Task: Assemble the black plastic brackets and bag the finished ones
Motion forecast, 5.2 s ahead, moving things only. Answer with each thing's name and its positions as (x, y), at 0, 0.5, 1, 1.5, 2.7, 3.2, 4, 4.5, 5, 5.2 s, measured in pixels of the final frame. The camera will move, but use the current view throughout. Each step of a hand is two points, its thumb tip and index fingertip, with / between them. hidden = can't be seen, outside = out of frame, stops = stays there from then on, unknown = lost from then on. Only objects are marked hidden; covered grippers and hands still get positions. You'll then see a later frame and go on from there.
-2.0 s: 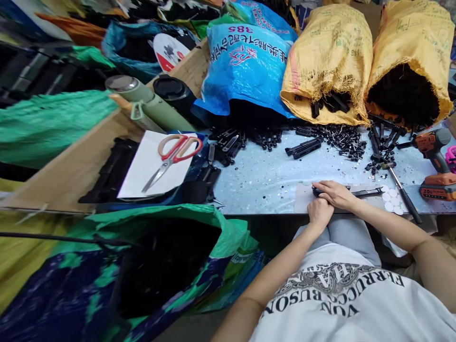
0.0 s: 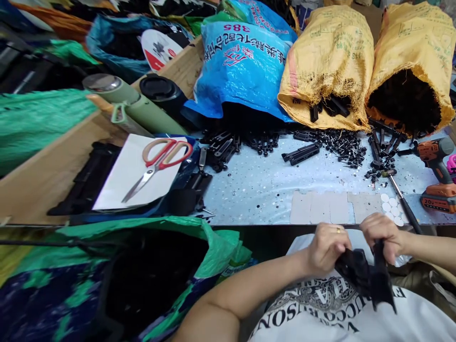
black plastic folding bracket: (365, 274) (314, 177) (305, 159) (301, 160) stops
black plastic bracket body: hidden hidden (314, 116) (334, 195) (342, 196) (341, 192) (332, 201) (325, 202) (324, 205) (326, 201)
long black plastic arm: hidden hidden hidden hidden hidden hidden (372, 141) (348, 211) (343, 208) (347, 208)
short black plastic link: hidden hidden hidden (248, 144) (324, 194) (327, 198) hidden hidden hidden hidden
left hand: (339, 252)/(348, 259) (326, 186)/(318, 167) (300, 150)/(294, 144) (269, 154)/(268, 155) (330, 194)/(331, 182) (331, 191)/(335, 178) (325, 200)/(334, 196) (341, 206)/(342, 199) (342, 215)/(337, 203) (351, 212)/(344, 200)
right hand: (393, 270)/(375, 256) (328, 140)/(329, 139) (318, 116)/(319, 113) (344, 197)/(336, 190) (337, 192)/(331, 176) (337, 196)/(336, 177) (377, 153)/(371, 156) (354, 218)/(357, 213) (349, 212)/(352, 207) (353, 212)/(357, 207)

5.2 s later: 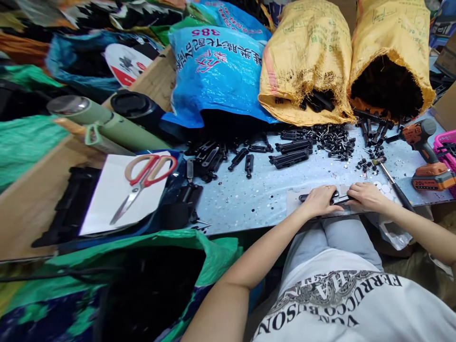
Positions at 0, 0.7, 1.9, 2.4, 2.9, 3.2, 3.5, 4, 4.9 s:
black plastic bracket body: (319, 196) (329, 188) (330, 192) (335, 188) (344, 255) (329, 212) (291, 167) stops
black plastic bracket body: hidden hidden hidden hidden hidden hidden (317, 98) (313, 105) (325, 191)
long black plastic arm: (342, 199) (354, 197) (354, 197) (352, 194) (366, 254) hidden hidden hidden hidden
short black plastic link: (249, 164) (249, 164) (249, 164) (249, 164) (249, 164) (249, 164) (249, 164) (242, 160) (311, 189)
left hand: (344, 203)/(337, 192) (322, 171)/(319, 169) (316, 193)/(319, 188) (339, 196)/(335, 187) (319, 242)/(338, 242) (319, 225)/(326, 194) (307, 168)/(302, 156) (245, 164)/(243, 162) (315, 187)/(315, 176)
right hand: (346, 202)/(350, 197) (365, 147)/(364, 147) (350, 188)/(349, 190) (352, 199)/(357, 188) (355, 223)/(338, 234) (311, 181)/(306, 168) (321, 112)/(323, 107) (319, 117)/(322, 114) (324, 176)/(317, 168)

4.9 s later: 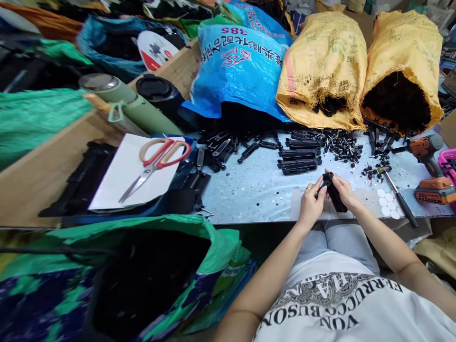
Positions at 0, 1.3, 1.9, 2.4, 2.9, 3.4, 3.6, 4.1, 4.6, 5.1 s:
black plastic bracket body: (334, 193) (332, 194) (319, 196) (322, 197) (319, 199) (318, 202) (335, 195) stops
long black plastic arm: hidden (375, 142) (368, 157) (362, 207) (355, 199) (353, 196) (358, 197) (363, 201) stops
short black plastic link: (320, 189) hidden hidden hidden hidden hidden (328, 203) stops
left hand: (324, 188)/(325, 177) (332, 203)/(343, 199) (331, 177)/(333, 171) (337, 200)/(343, 193) (341, 214)/(336, 194) (342, 212)/(336, 199) (345, 177)/(345, 168) (334, 165)/(338, 166) (313, 183)/(313, 180) (319, 190)/(318, 193)
right hand: (334, 178)/(326, 170) (373, 128)/(375, 119) (361, 163)/(357, 160) (355, 215)/(357, 209) (347, 210)/(349, 205) (348, 206)/(351, 202) (354, 206)/(357, 201) (364, 174)/(361, 174) (357, 191)/(354, 193) (353, 194)/(351, 196)

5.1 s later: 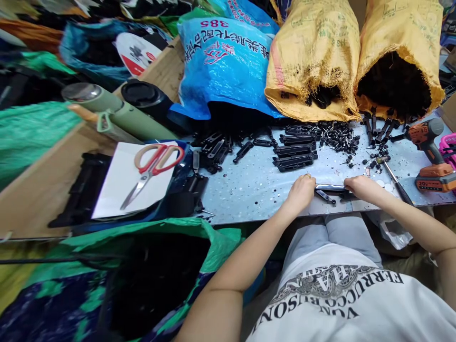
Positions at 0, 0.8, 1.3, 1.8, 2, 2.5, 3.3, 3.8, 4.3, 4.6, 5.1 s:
black plastic bracket body: (331, 190) (346, 224) (318, 204) (317, 196) (317, 195) (321, 191) (327, 255) (305, 189) (291, 171) stops
black plastic bracket body: hidden hidden hidden hidden hidden hidden hidden hidden (317, 104) (314, 104) (324, 144)
long black plastic arm: (349, 197) (364, 223) (331, 202) hidden hidden hidden (348, 258) hidden hidden hidden hidden
short black plastic link: (243, 151) (243, 151) (243, 151) (243, 151) (243, 151) (243, 151) (243, 151) (243, 151) (243, 151) (231, 147) (272, 171)
left hand: (314, 185)/(314, 188) (335, 208)/(338, 217) (312, 192)/(309, 206) (310, 184)/(306, 193) (309, 183)/(305, 193) (314, 178)/(309, 187) (309, 258)/(322, 252) (317, 199)/(313, 185) (264, 150)/(262, 143) (244, 155)/(243, 153) (277, 167)/(276, 173)
right hand: (349, 187)/(348, 189) (368, 216)/(365, 218) (330, 196)/(338, 202) (319, 203)/(317, 187) (320, 203)/(317, 188) (323, 199)/(321, 184) (362, 248)/(349, 244) (303, 156)/(301, 150) (318, 110)/(321, 109) (314, 111)/(319, 106) (322, 153)/(314, 145)

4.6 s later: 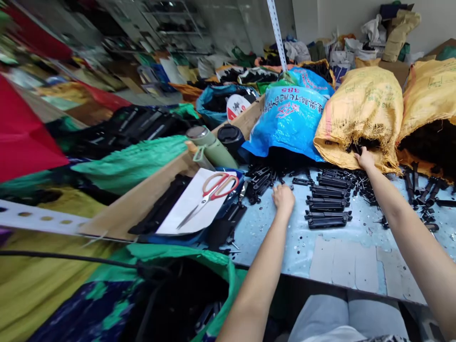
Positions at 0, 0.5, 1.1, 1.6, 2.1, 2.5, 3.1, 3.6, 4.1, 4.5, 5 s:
black plastic bracket body: (357, 149) (369, 198) (382, 260) (358, 270) (394, 261) (391, 249) (379, 246) (382, 247) (367, 246) (369, 248) (358, 247)
long black plastic arm: hidden hidden hidden hidden hidden hidden hidden hidden hidden (416, 188) (391, 280)
short black plastic link: (280, 181) (312, 215) (360, 258) (368, 257) (377, 256) (375, 251) hidden hidden hidden hidden hidden
left hand: (289, 190)/(288, 187) (318, 212)/(315, 216) (364, 254)/(366, 238) (361, 244)/(363, 226) (381, 249)/(383, 240) (375, 247)/(376, 234) (365, 238)/(368, 221) (369, 247)/(378, 233) (352, 241)/(348, 227) (360, 247)/(368, 242) (374, 255)/(377, 246)
right hand: (356, 155)/(361, 151) (366, 207)/(359, 197) (370, 252)/(363, 229) (358, 280)/(350, 257) (395, 239)/(380, 221) (383, 246)/(375, 222) (374, 240)/(370, 216) (378, 254)/(378, 222) (379, 204)/(378, 195) (414, 179)/(417, 179) (396, 282)/(401, 273)

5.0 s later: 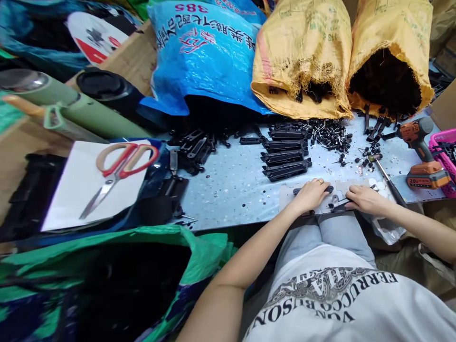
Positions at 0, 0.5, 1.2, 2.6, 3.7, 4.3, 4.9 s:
black plastic bracket body: (315, 191) (313, 191) (318, 187) (317, 190) (331, 194) (333, 196) (345, 273)
long black plastic arm: (342, 206) (336, 197) (342, 190) (359, 193) (349, 196) (368, 192) (364, 286)
left hand: (328, 193)/(331, 186) (335, 206)/(328, 186) (341, 191)/(336, 179) (308, 192)/(304, 184) (332, 186)/(327, 191) (329, 184)/(321, 191) (314, 268)/(340, 250)
right hand: (346, 206)/(350, 200) (340, 201)/(345, 196) (345, 195)/(351, 190) (312, 195)/(304, 185) (348, 200)/(357, 197) (334, 207)/(336, 191) unknown

